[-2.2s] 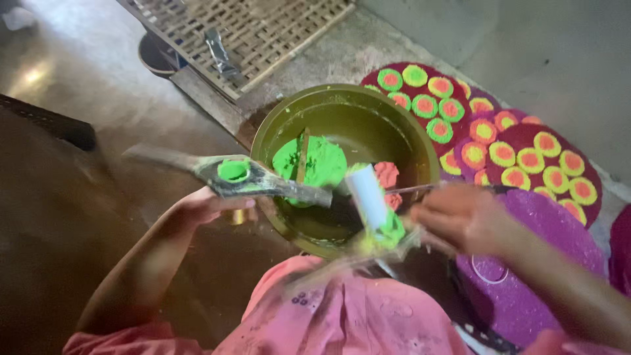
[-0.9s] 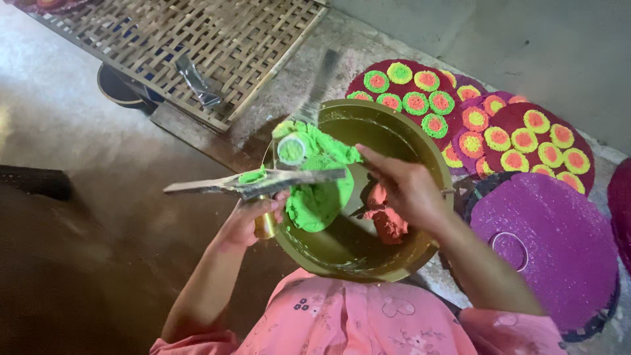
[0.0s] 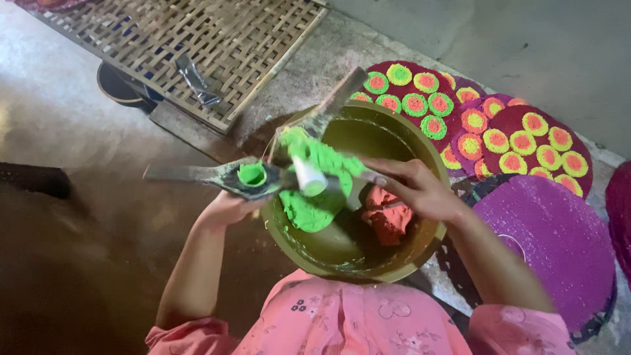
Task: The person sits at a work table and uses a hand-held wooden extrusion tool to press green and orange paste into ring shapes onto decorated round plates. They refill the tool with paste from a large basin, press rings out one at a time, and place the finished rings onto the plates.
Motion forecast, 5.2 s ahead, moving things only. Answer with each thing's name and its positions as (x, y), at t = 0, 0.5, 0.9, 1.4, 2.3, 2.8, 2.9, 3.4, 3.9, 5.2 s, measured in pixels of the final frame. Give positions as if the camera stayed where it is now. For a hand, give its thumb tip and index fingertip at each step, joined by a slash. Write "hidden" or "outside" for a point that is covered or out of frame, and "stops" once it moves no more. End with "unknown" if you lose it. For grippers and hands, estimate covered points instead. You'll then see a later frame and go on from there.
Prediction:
wooden extrusion press with brass barrel: (252, 179) (296, 189) (264, 170) (238, 157) (292, 179) (293, 183) (292, 175) (287, 172) (281, 152) (541, 295)
flat wooden spatula for green paste: (343, 165) (324, 160) (308, 157) (340, 153) (337, 169) (328, 185) (319, 174) (325, 178) (330, 168) (340, 211)
left hand: (270, 196)/(267, 162) (306, 205)/(310, 163) (282, 169)/(259, 136) (261, 158)/(240, 131) (293, 171)/(284, 132) (309, 197)/(302, 158) (312, 192)/(300, 149) (301, 172)/(294, 148) (296, 154)/(281, 124) (512, 307)/(517, 279)
right hand: (380, 182)/(363, 158) (331, 204)/(321, 189) (345, 179)/(332, 157) (362, 159)/(355, 151) (364, 179)/(356, 170) (390, 204)/(379, 188) (380, 215)/(362, 175) (377, 211)/(357, 178) (354, 193)/(340, 167) outside

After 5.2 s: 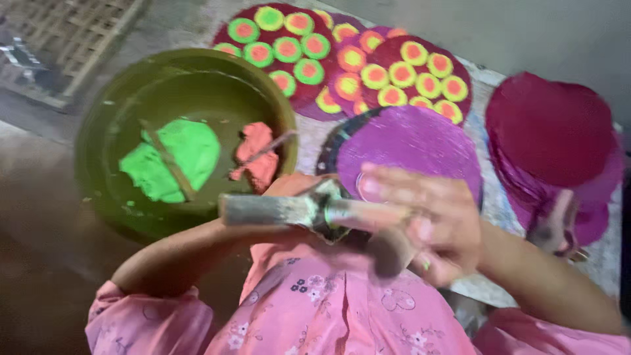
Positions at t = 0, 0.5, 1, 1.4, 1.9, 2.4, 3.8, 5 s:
wooden extrusion press with brass barrel: (330, 211) (457, 234) (494, 195) (489, 213) (450, 223) (439, 217) (397, 191) (536, 236)
thin white guide ring: (373, 187) (373, 187) (373, 191) (382, 203) (381, 212) stops
round tray with purple mat: (406, 168) (406, 168) (406, 168) (406, 168) (406, 168) (406, 168) (406, 168) (407, 184)
left hand: (333, 230)/(341, 203) (448, 262)/(460, 247) (370, 181)/(362, 162) (372, 199)/(370, 190) (389, 179)/(404, 173) (360, 165)/(383, 148) (337, 125)/(350, 128) (356, 171)/(349, 132)
right hand: (415, 244)/(407, 221) (523, 274)/(549, 207) (535, 284)/(487, 205) (511, 295)/(476, 222) (509, 291)/(451, 254) (500, 247)/(459, 266) (429, 209)/(422, 243) (586, 297)/(502, 261)

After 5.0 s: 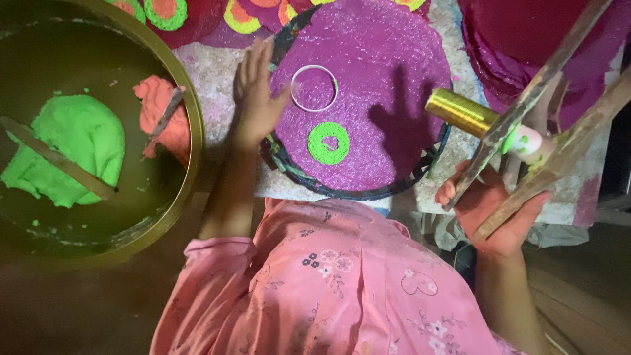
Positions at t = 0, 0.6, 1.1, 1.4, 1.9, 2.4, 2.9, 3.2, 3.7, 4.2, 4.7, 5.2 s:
wooden extrusion press with brass barrel: (508, 136) (484, 138) (483, 154) (450, 143) (367, 117) (362, 117) (341, 119) (362, 102) (422, 97) (501, 109) (490, 106) (352, 84)
thin white guide ring: (314, 89) (333, 115) (329, 128) (334, 137) (332, 137) (332, 137) (332, 137) (332, 137) (332, 137) (335, 136) (323, 89) (321, 93)
round tray with purple mat: (357, 99) (372, 97) stops
left hand: (295, 96)/(271, 44) (354, 113)/(341, 93) (314, 114)/(322, 98) (329, 108)/(326, 82) (253, 52)/(278, 61) (264, 64)/(281, 72) (233, 60)/(257, 71) (264, 39)/(287, 41) (332, 164)/(324, 100) (331, 165)/(339, 98) (327, 119)/(315, 53) (230, 8)/(280, 14)
right hand: (558, 199)/(468, 172) (526, 195)/(448, 160) (521, 212)/(452, 169) (499, 191)/(434, 176) (406, 124)/(409, 165) (391, 126)/(406, 158) (369, 130)/(380, 157) (396, 111)/(408, 126) (478, 126)/(410, 137) (530, 154)/(453, 151) (521, 147)/(452, 143) (397, 88)/(394, 130)

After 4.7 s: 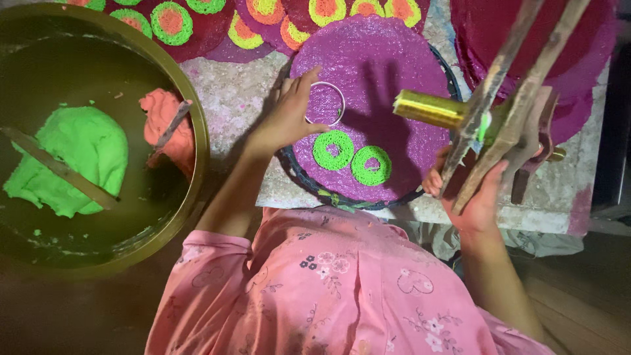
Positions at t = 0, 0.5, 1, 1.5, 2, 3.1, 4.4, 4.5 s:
wooden extrusion press with brass barrel: (483, 123) (351, 100) (332, 89) (318, 82) (456, 63) (464, 144) (382, 175) (365, 147)
thin white guide ring: (323, 105) (321, 109) (321, 109) (321, 109) (324, 104) (328, 39) stops
left hand: (326, 132)/(315, 69) (236, 29)/(283, 35) (223, 42)/(253, 52) (207, 22)/(241, 39) (339, 116)/(309, 66) (508, 240)/(558, 155) (384, 79)/(394, 10) (284, 125)/outside
right hand: (514, 163)/(448, 157) (395, 104)/(391, 144) (366, 86)/(386, 122) (351, 83)/(360, 101) (495, 89)/(442, 120) (459, 174)/(449, 220) (398, 180)/(379, 228) (404, 167)/(368, 218)

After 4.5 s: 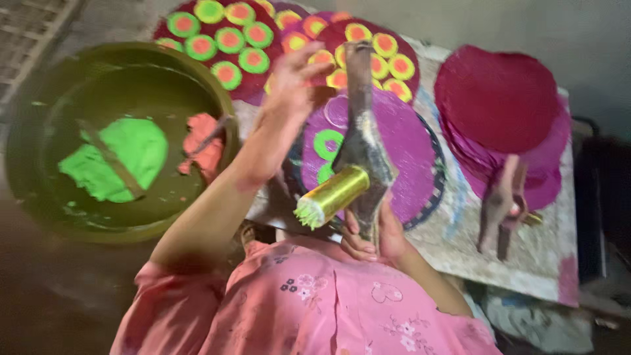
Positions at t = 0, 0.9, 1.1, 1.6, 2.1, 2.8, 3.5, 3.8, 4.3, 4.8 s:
wooden extrusion press with brass barrel: (361, 173) (187, 104) (181, 103) (125, 88) (73, 226) (67, 173) (96, 170) (114, 178) (108, 176) (110, 172)
left hand: (310, 100)/(317, 41) (88, 157)/(29, 150) (75, 156)/(11, 151) (47, 139)/outside (83, 207)/(109, 190) (83, 203)/(115, 162) (134, 202)/(153, 199) (126, 200)/(141, 199) (122, 198)/(134, 195) (127, 191)/(139, 189)
right hand: (392, 193)/(360, 233) (221, 120)/(202, 173) (214, 120)/(196, 172) (145, 108)/(164, 148) (105, 200)/(107, 172) (155, 84)/(135, 92) (147, 113)/(122, 90) (141, 136)/(101, 154) (115, 160)/(83, 158) (108, 147)/(88, 139)

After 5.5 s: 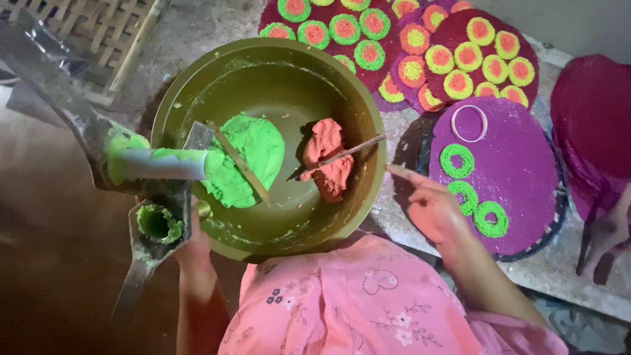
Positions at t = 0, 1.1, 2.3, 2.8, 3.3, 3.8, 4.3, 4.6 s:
wooden extrusion press with brass barrel: (156, 212) (173, 186) (193, 144) (194, 118) (236, 140) (214, 153) (204, 160) (214, 147)
flat wooden spatula for green paste: (240, 164) (245, 159) (185, 112) (237, 125) (248, 136) (241, 130) (229, 151) (228, 157)
left hand: (192, 206)/(174, 193) (198, 170)/(167, 157) (201, 129)/(158, 104) (209, 109)/(161, 88) (247, 147)/(221, 104) (230, 156)/(203, 113) (216, 159)/(189, 120) (228, 154)/(205, 114)
right hand: (415, 197)/(396, 171) (262, 167)/(258, 167) (269, 141)/(224, 112) (272, 143)/(254, 123) (278, 148)/(278, 137) (299, 118)/(275, 106) (311, 167)/(298, 138) (275, 158)/(263, 148)

